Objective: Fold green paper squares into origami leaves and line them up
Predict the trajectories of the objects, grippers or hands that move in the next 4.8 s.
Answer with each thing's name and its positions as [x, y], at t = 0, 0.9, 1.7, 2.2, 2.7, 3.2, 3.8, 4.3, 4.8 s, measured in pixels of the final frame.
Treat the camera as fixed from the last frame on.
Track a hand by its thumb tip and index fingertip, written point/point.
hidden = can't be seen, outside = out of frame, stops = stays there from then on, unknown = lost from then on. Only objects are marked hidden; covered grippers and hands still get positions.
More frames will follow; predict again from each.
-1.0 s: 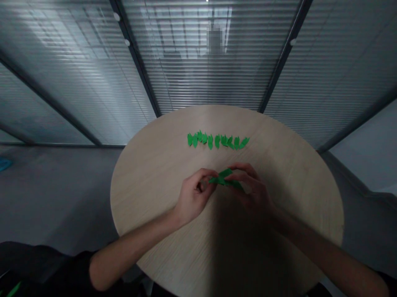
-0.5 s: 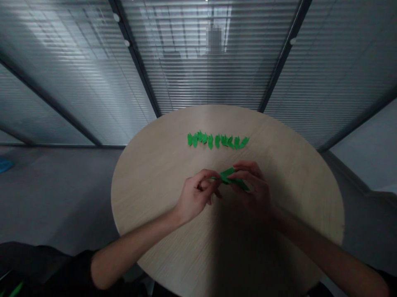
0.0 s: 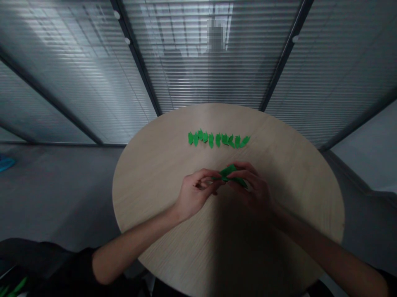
partly folded green origami paper: [230, 174] [235, 177] [236, 178] [236, 178] [238, 179] [237, 178] [239, 179] stops
left hand: [223, 184]/[220, 179] [223, 184]/[220, 183] [229, 186]/[218, 178] [229, 185]/[226, 178] [228, 183]/[228, 179] [228, 182]/[220, 183] [230, 186]/[221, 177] [230, 184]/[230, 185] [229, 183]/[232, 186]
right hand: [229, 181]/[228, 179] [231, 180]/[231, 181] [232, 179]/[236, 179] stops

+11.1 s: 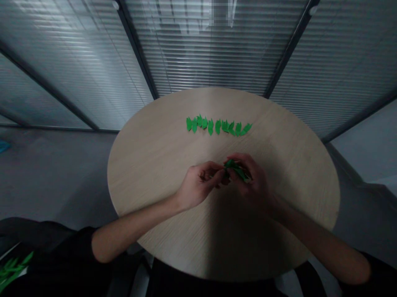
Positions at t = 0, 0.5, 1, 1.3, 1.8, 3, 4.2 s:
left hand: [227, 172]/[227, 174] [226, 171]/[227, 173] [226, 171]/[226, 174] [227, 174]/[229, 170] [225, 174]/[225, 175] [220, 164]/[224, 170] [222, 172]/[217, 177]

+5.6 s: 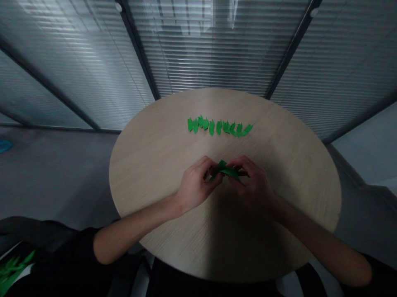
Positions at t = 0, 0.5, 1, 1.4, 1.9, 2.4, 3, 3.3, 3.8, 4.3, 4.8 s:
partly folded green origami paper: [225, 170] [225, 170] [226, 168] [224, 167] [218, 170] [217, 171] [213, 170] stops
left hand: [218, 175]/[217, 176] [219, 173]/[214, 178] [223, 173]/[213, 178] [225, 179]/[222, 157] [219, 174]/[221, 169] [221, 175]/[227, 170] [221, 172]/[224, 170] stops
right hand: [230, 176]/[228, 169] [226, 177]/[225, 170] [231, 171]/[226, 167] [232, 168]/[229, 165] [229, 172]/[230, 170] [234, 170]/[229, 170] [229, 173]/[225, 173] stops

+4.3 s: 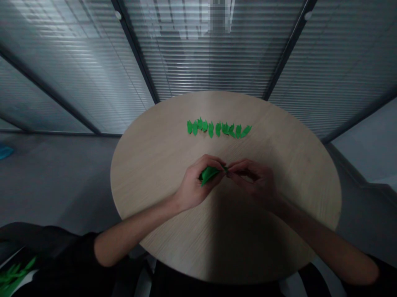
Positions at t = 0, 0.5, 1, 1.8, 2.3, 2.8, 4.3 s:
left hand: [224, 174]/[224, 173] [223, 174]/[222, 172] [222, 173]/[222, 172] [221, 172]/[220, 171] [221, 174]/[221, 171] [218, 169]/[217, 168] [218, 169]/[217, 168]

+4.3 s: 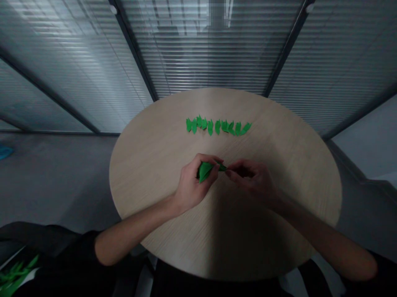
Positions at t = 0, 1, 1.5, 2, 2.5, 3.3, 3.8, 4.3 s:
partly folded green origami paper: [208, 170] [210, 171] [214, 172] [215, 172] [218, 173] [216, 169] stops
left hand: [218, 167]/[217, 166] [221, 170]/[218, 168] [223, 177]/[222, 162] [220, 176]/[224, 162] [223, 181]/[228, 164] [216, 173]/[223, 169] [218, 173]/[223, 170] [220, 174]/[223, 172]

